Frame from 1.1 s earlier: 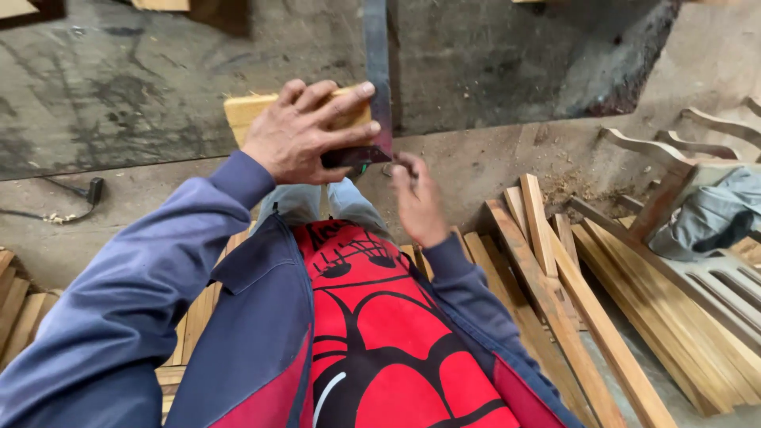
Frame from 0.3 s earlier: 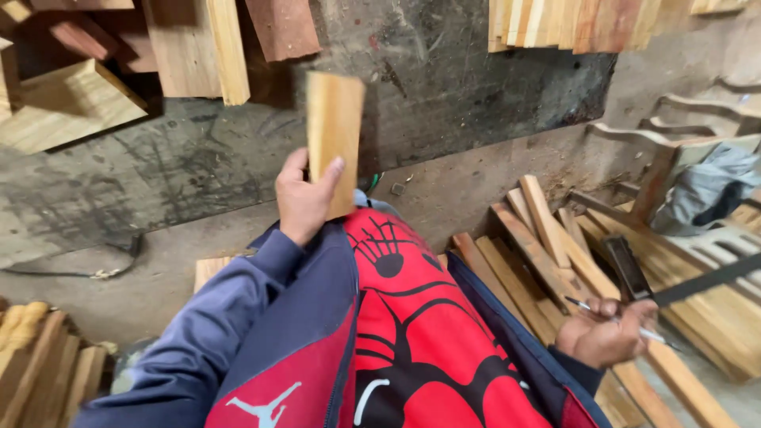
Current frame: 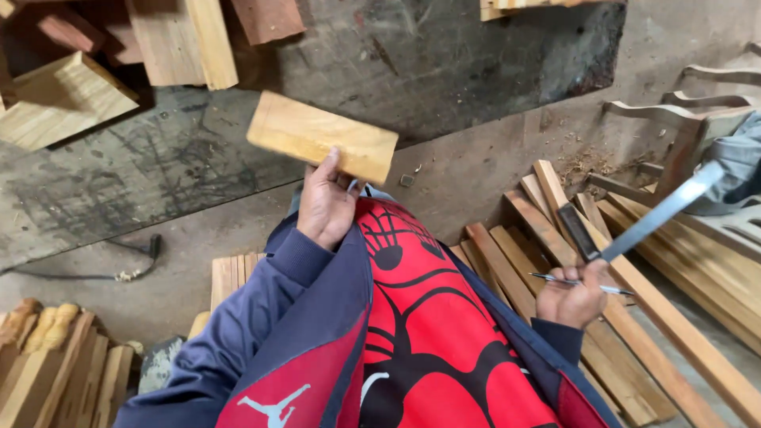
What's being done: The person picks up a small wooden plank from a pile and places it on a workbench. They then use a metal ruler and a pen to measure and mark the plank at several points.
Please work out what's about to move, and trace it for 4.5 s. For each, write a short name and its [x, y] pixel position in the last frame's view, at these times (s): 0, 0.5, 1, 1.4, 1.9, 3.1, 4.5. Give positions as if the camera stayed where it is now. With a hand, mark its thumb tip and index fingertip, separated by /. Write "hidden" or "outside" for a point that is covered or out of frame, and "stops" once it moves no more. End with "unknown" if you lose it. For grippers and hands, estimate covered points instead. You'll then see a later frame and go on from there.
small wooden plank: [322, 137] [351, 131] [357, 134] stops
metal try square ruler with black handle: [636, 232] [559, 246] [420, 197] [374, 118] [389, 88] [393, 79] [395, 110]
thin pen: [583, 284] [521, 243] [462, 203] [416, 172] [423, 111] [429, 111] hidden
left hand: [338, 150]/[326, 147] [355, 175]/[356, 107] [407, 211]/[408, 191] [332, 89]/[333, 83] [357, 74]/[358, 66] [360, 68]/[362, 61] [362, 85]/[362, 79]
right hand: [603, 261]/[594, 269] [555, 262]/[554, 253] [425, 202]/[427, 190] [398, 166]/[396, 170] [408, 102]/[409, 95] [411, 99]/[411, 95] [439, 122]/[431, 122]

